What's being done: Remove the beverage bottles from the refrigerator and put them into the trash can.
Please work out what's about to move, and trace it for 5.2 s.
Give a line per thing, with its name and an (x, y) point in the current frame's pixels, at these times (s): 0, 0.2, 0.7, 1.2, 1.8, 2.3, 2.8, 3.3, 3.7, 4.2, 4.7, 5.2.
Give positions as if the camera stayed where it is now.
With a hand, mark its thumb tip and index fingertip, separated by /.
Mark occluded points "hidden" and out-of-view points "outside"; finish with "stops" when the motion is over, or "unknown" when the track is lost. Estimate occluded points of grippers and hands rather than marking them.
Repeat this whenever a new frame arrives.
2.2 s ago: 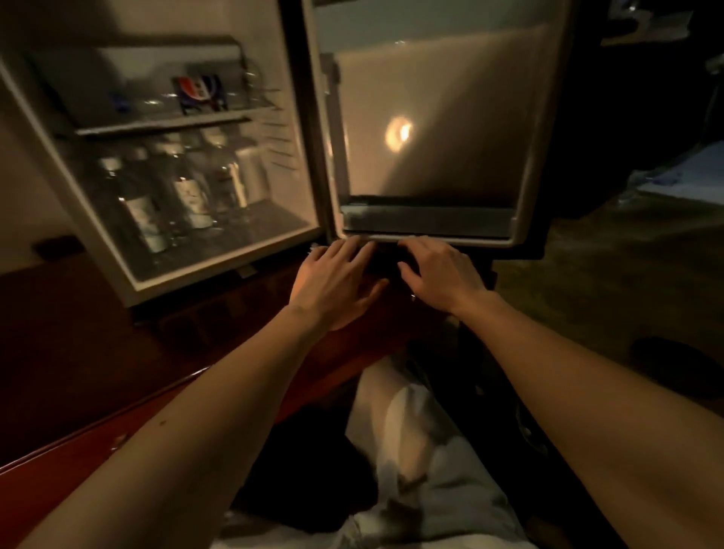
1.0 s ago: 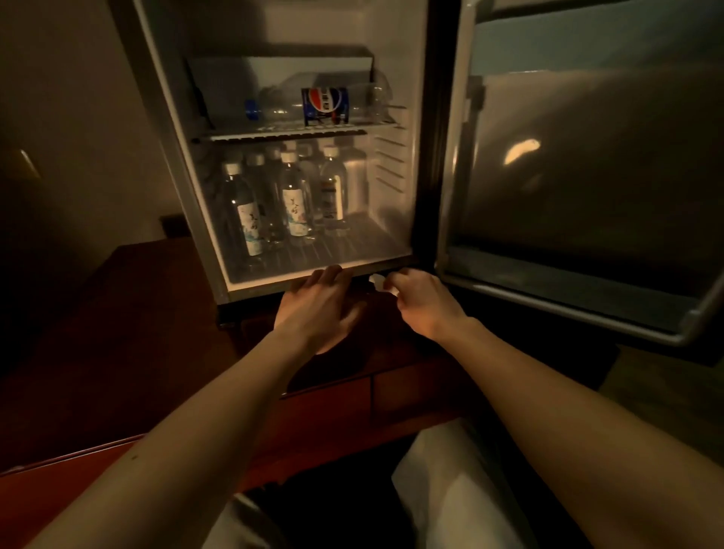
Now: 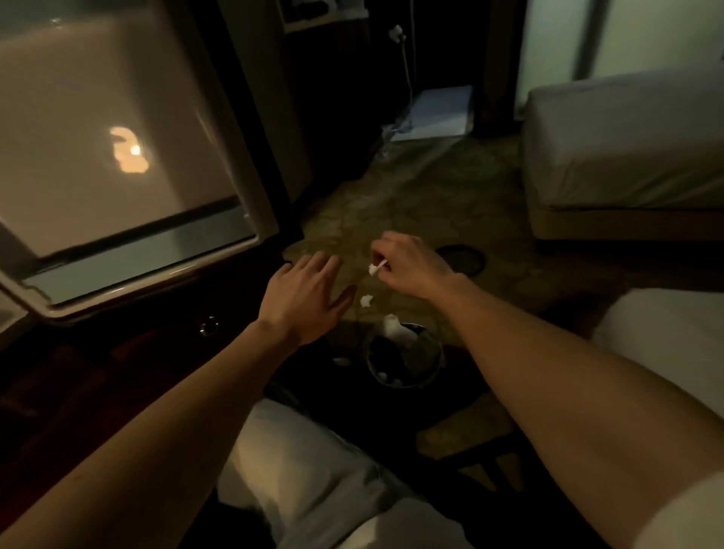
small white paper scrap: (377, 267) (414, 267) hidden hidden hidden hidden hidden hidden hidden hidden hidden hidden
left hand: (355, 287)/(340, 266) (395, 269)/(379, 250) (435, 270)/(422, 258) (429, 281)/(418, 268) (377, 290)/(360, 276) (238, 314)/(219, 299) outside outside outside outside outside outside
right hand: (377, 266)/(375, 259) (416, 271)/(412, 262) (424, 298)/(420, 301) (430, 296)/(426, 290) (399, 292)/(397, 270) (258, 309)/(248, 279) (7, 369)/outside outside outside outside outside outside

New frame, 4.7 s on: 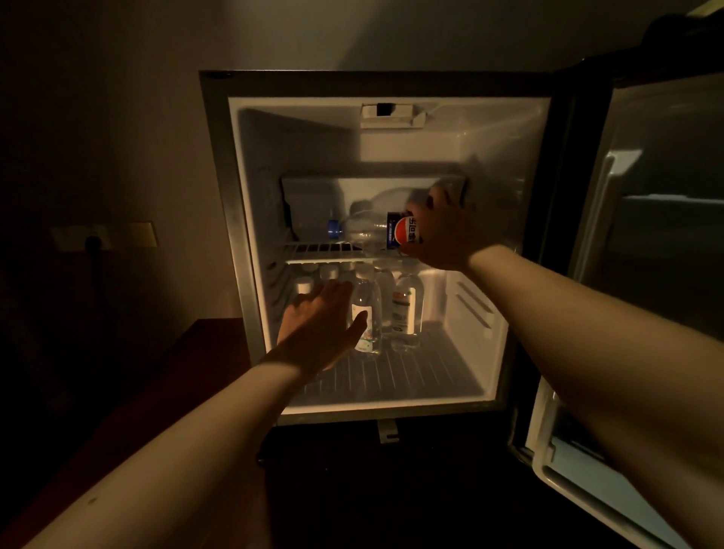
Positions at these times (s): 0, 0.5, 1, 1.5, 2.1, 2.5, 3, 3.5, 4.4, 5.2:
empty Pepsi bottle with blue cap: (398, 231) (405, 239) (525, 482) outside hidden hidden outside outside hidden hidden
left hand: (367, 308)/(354, 278) (379, 317)/(364, 286) (484, 481)/(466, 429) outside unknown
right hand: (402, 246)/(414, 202) (398, 272)/(417, 218) (500, 506)/(534, 449) outside unknown

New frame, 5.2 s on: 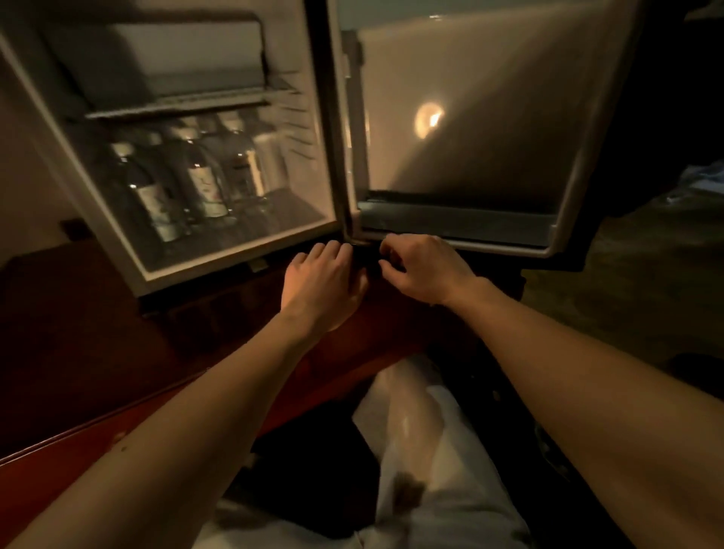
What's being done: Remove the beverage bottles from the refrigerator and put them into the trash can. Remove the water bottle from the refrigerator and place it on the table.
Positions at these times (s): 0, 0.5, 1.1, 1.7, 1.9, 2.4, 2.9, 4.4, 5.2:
water bottle with white and blue label: (149, 197) (149, 197) (149, 197) (149, 191) (155, 193) (163, 227) (2, 303) outside outside
left hand: (365, 270)/(351, 259) (236, 262)/(217, 246) (191, 236)/(168, 215) (183, 228)/(156, 209) (182, 230)/(153, 207) (186, 243)/(136, 223) (43, 317)/outside (58, 307)/(28, 295) (201, 200)/(154, 181)
right hand: (379, 265)/(384, 257) (269, 234)/(264, 210) (186, 205)/(190, 191) (129, 204)/(144, 168) (134, 203)/(145, 166) (139, 233)/(141, 186) outside (52, 284)/(57, 282) (240, 195)/(244, 178)

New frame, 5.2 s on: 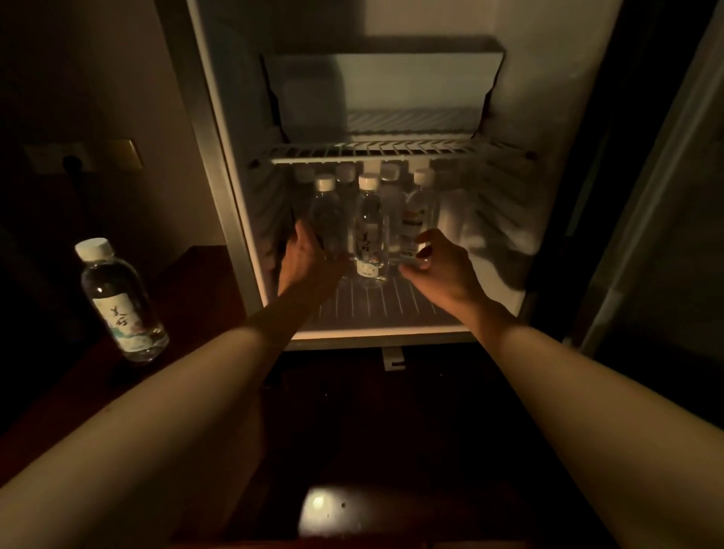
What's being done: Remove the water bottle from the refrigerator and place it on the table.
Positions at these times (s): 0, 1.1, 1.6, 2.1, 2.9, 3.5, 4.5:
water bottle with white and blue label: (328, 224) (333, 247) (329, 277) (168, 347) (22, 390) (13, 388) (55, 356)
water bottle with white and blue label: (370, 231) (371, 226) (375, 246) (273, 311) (172, 316) (178, 304) (177, 302)
left hand: (355, 260)/(315, 225) (352, 262)/(326, 221) (353, 286)/(315, 240) (212, 351)/(149, 303) (67, 391)/outside (59, 389)/outside (94, 356)/(34, 313)
right hand: (400, 265)/(411, 243) (348, 218)/(380, 198) (349, 241)/(381, 208) (235, 310)/(271, 264) (146, 315)/(169, 271) (156, 310)/(181, 249) (269, 324)/(278, 327)

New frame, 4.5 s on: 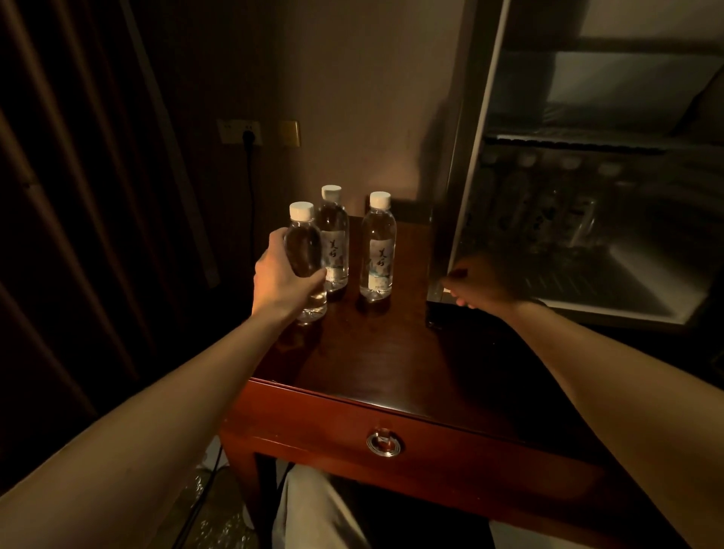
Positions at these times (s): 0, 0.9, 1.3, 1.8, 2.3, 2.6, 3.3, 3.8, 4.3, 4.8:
water bottle with white and red label: (590, 208) (590, 208) (590, 208) (590, 208) (583, 213) (589, 222) (518, 256) (387, 268) (360, 270) (347, 269)
left hand: (330, 269)/(296, 230) (446, 267)/(424, 216) (537, 272)/(519, 231) (555, 262)/(541, 225) (544, 264)/(532, 230) (543, 261)/(532, 228) (477, 288)/(457, 263) (360, 290)/(343, 281) (335, 302)/(321, 294) (334, 311)/(319, 306)
right hand: (444, 277)/(448, 282) (534, 277)/(533, 285) (581, 258)/(591, 243) (570, 226)/(613, 204) (562, 214)/(599, 195) (562, 219)/(597, 193) (493, 256)/(529, 199) (362, 270)/(386, 225) (336, 269)/(365, 229) (322, 280)/(356, 230)

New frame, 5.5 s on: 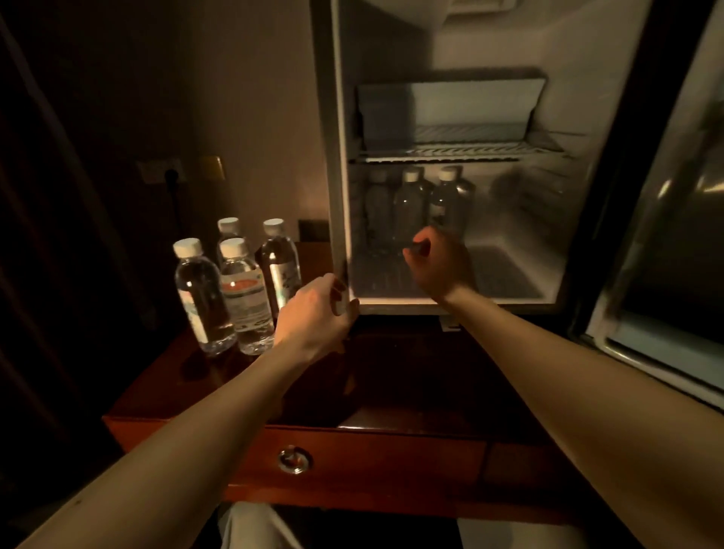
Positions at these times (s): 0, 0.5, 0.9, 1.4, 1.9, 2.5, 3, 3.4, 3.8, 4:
water bottle with white and blue label: (447, 205) (447, 205) (442, 211) (445, 217) (418, 243) (305, 296) (299, 289) stops
left hand: (359, 301)/(348, 294) (429, 266)/(412, 242) (429, 269)/(415, 241) (422, 264)/(406, 241) (392, 285)/(376, 272) (290, 317)/(276, 319) (283, 322)/(269, 322) (316, 319)/(303, 314) (401, 302)/(388, 290) (423, 289)/(407, 271)
right hand: (406, 250)/(413, 248) (436, 233)/(457, 207) (429, 218)/(450, 194) (429, 212)/(447, 199) (399, 237)/(419, 213) (296, 302)/(308, 270) (282, 293)/(298, 260) (324, 276)/(338, 270) (430, 251)/(437, 254) (440, 245)/(450, 238)

